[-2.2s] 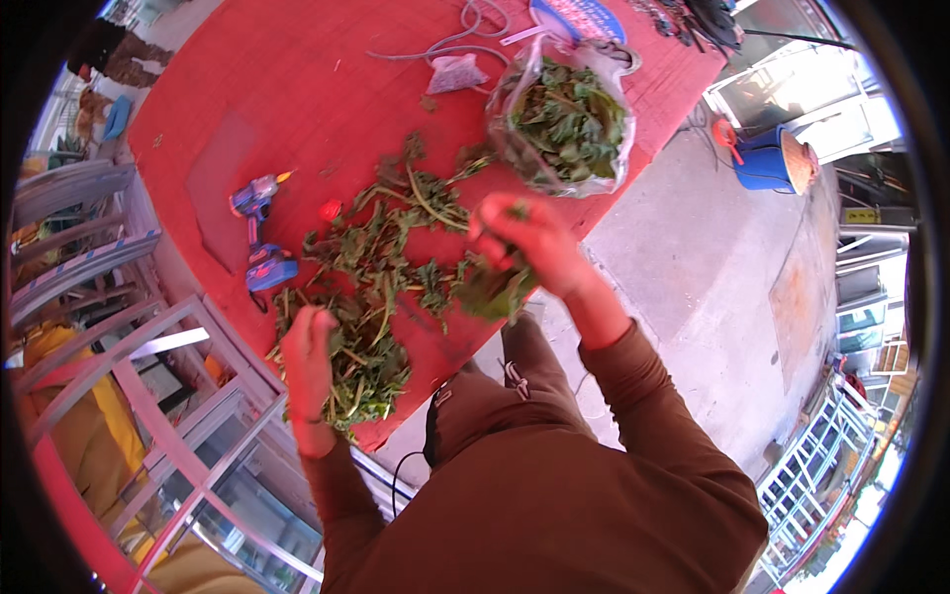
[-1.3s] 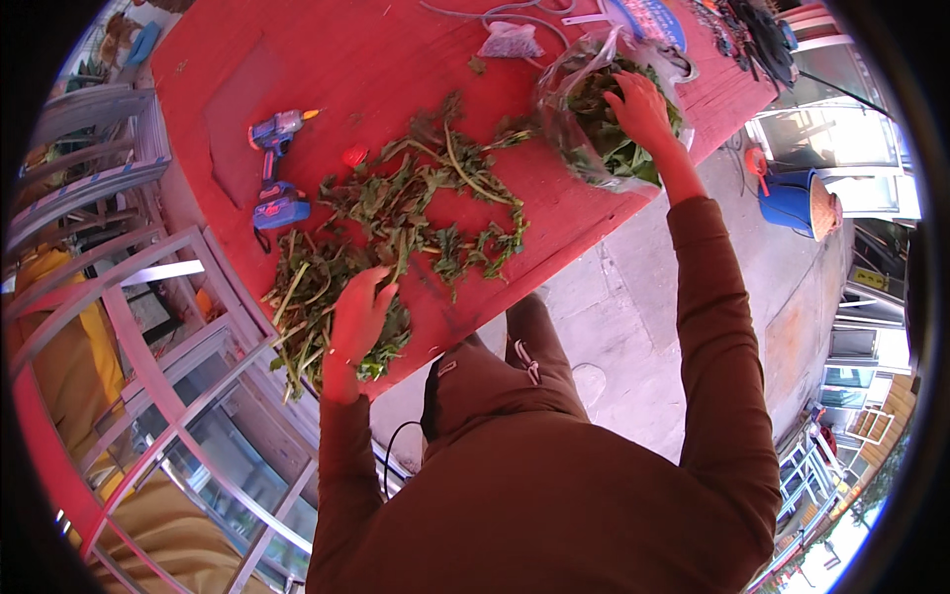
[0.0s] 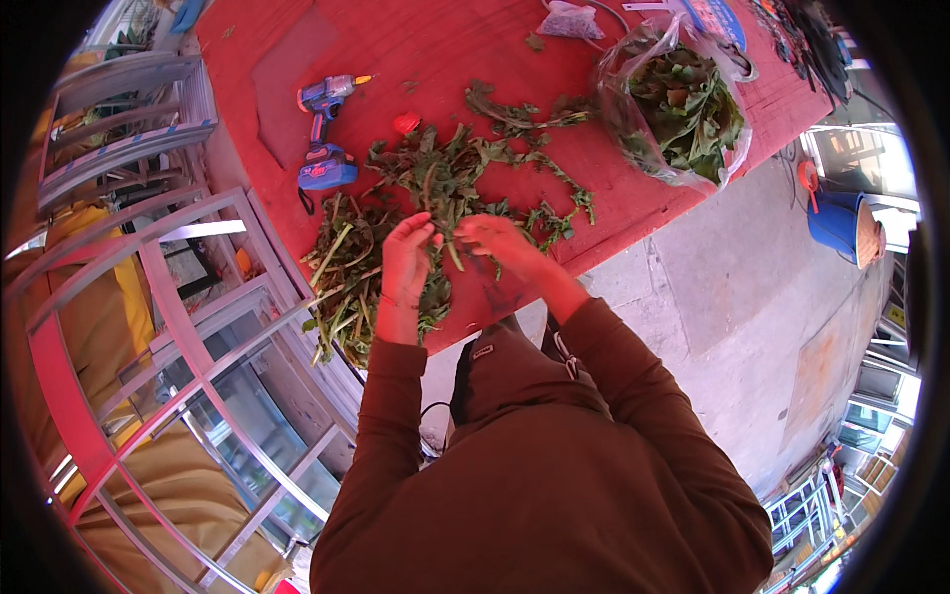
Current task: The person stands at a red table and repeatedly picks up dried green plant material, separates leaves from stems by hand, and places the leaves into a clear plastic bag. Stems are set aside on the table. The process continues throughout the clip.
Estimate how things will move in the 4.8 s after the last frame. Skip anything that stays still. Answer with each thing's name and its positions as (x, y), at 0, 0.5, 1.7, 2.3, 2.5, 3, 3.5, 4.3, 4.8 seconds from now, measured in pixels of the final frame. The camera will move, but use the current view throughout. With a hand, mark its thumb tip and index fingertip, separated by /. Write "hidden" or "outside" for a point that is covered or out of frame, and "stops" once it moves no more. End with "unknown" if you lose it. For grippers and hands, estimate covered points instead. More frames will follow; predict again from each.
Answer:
curved thick leafy stalk: (436, 220) (479, 254) (491, 324) (486, 347) (488, 348) hidden hidden hidden hidden
broad-leaved green sprig: hidden hidden (445, 228) (445, 228) (445, 228) (444, 229) (464, 269) (484, 278) (475, 273)
left hand: (426, 225)/(426, 215) (339, 268)/(334, 255) (498, 303)/(493, 301) (483, 308)/(486, 326) (475, 353)/(464, 351) (378, 270)/(378, 259) (441, 260)/(443, 260) (466, 271)/(464, 267) (423, 245)/(438, 251)
right hand: (470, 227)/(463, 230) (501, 261)/(494, 263) (506, 313)/(514, 315) (499, 317)/(512, 333) (508, 356)/(521, 353) (452, 262)/(450, 259) (457, 258)/(464, 259) (476, 265)/(487, 263) (480, 226)/(481, 251)

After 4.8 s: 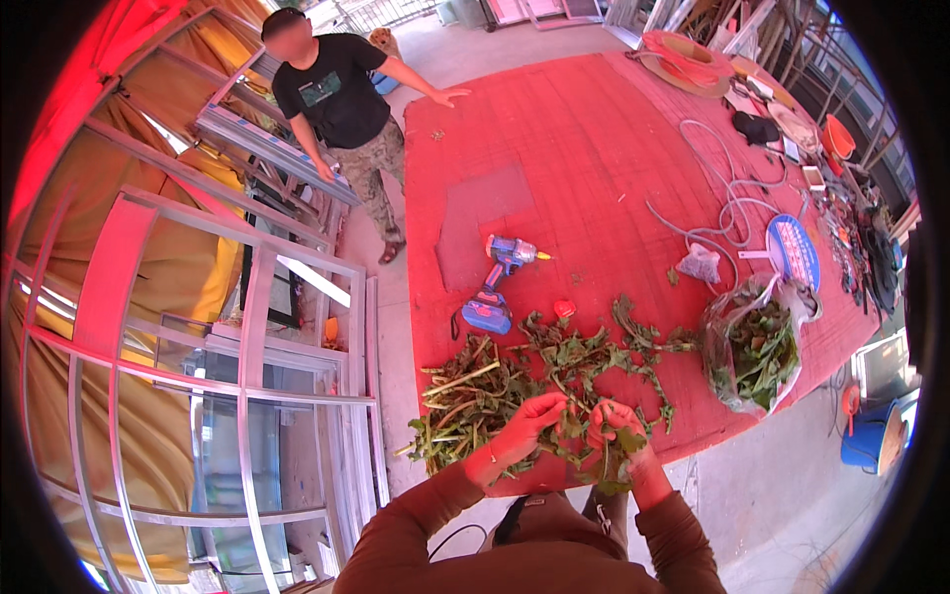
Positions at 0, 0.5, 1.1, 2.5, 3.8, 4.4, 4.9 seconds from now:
broad-leaved green sprig: (601, 435) (659, 442) (765, 336) hidden hidden hidden hidden
long leafy green sprig: hidden hidden hidden (590, 400) (618, 369) (656, 428) (682, 431)
left hand: (561, 405)/(568, 413) (474, 423)/(471, 405) (506, 407)/(507, 390) (551, 383)/(544, 383) (571, 378)/(576, 379) (620, 438)/(617, 436) (630, 454)/(627, 454)
right hand: (609, 406)/(601, 424) (670, 386)/(661, 400) (766, 319)/(780, 303) (602, 435)/(603, 426) (647, 406)/(641, 396) (699, 415)/(688, 402) (715, 413)/(699, 405)

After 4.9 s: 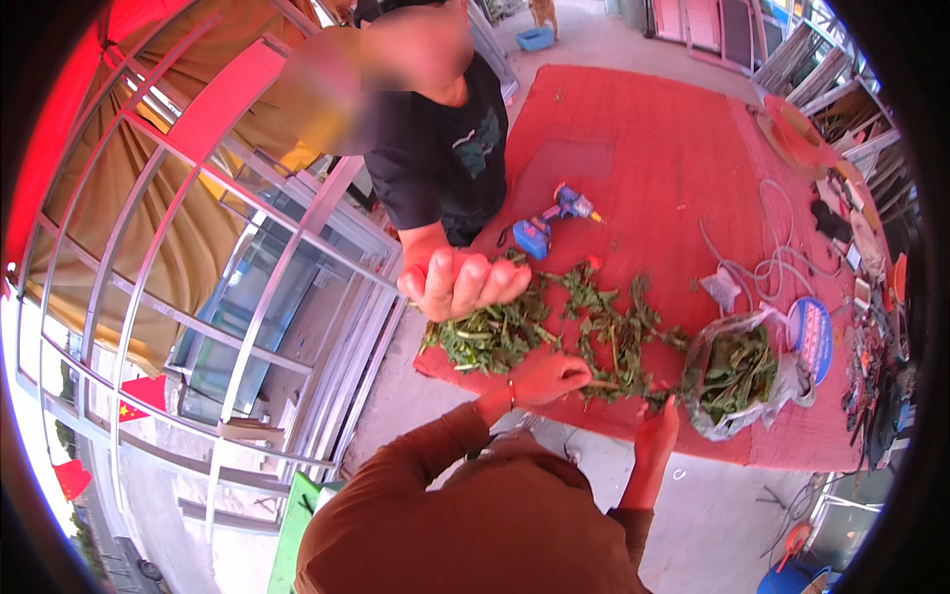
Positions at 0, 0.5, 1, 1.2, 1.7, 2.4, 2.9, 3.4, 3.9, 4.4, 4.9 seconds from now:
long leafy green sprig: (638, 396) (648, 404) (633, 412) (645, 426) (659, 435) (653, 442) (642, 434) (623, 400) (620, 326) (625, 358) (589, 426)
left hand: (587, 383)/(585, 387) (552, 351)/(574, 302) (564, 514)/(619, 496) (558, 429)/(586, 401) (521, 349)/(525, 272) (573, 422)/(621, 410) (581, 359)/(609, 352) (581, 360)/(592, 354) (579, 329)/(582, 341) (603, 349)/(611, 340) (580, 399)/(574, 399)
right hand: (673, 400)/(662, 387) (671, 401)/(658, 400) (650, 408)/(637, 408) (665, 423)/(652, 422) (682, 434)/(671, 431) (670, 443)/(659, 440) (666, 438)/(652, 432) (661, 415)/(645, 393) (686, 404)/(690, 385) (648, 360)/(654, 351) (588, 409)/(581, 422)

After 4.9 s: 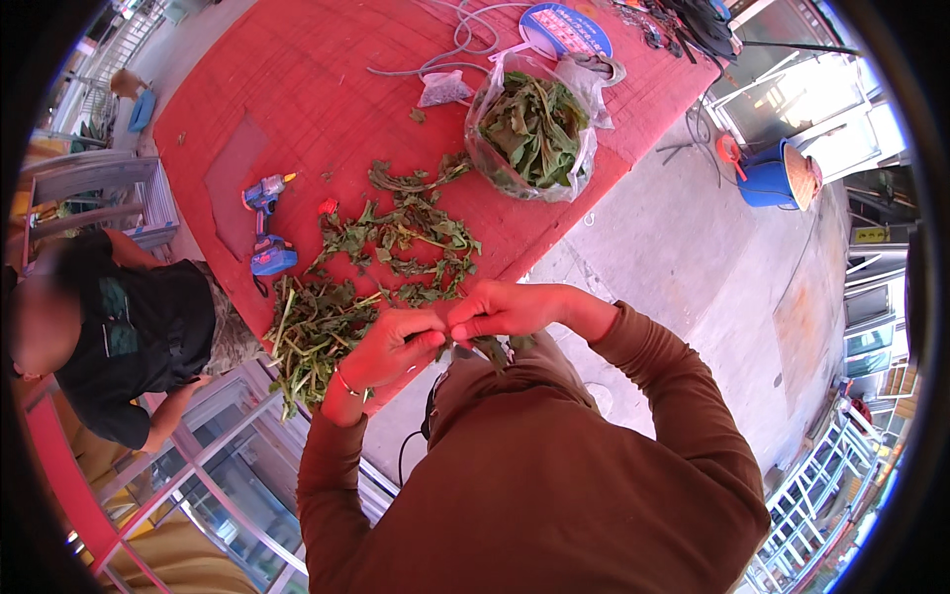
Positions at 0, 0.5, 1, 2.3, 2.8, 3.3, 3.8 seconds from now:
long leafy green sprig: (478, 336) (528, 122) hidden hidden hidden hidden hidden
short pale green stalk: hidden hidden hidden (364, 230) (381, 243) (377, 249) (249, 309)
left hand: (442, 334)/(439, 336) (319, 322)/(317, 314) (318, 348)/(305, 335) (369, 237)/(370, 223) (378, 246)/(376, 231) (354, 262)/(356, 249) (246, 324)/(244, 309)
right hand: (456, 336)/(468, 344) (523, 88)/(512, 102) (502, 157)/(504, 139) (401, 247)/(401, 246) (401, 254)/(408, 267) (395, 242)/(393, 258) (396, 248)/(398, 263)

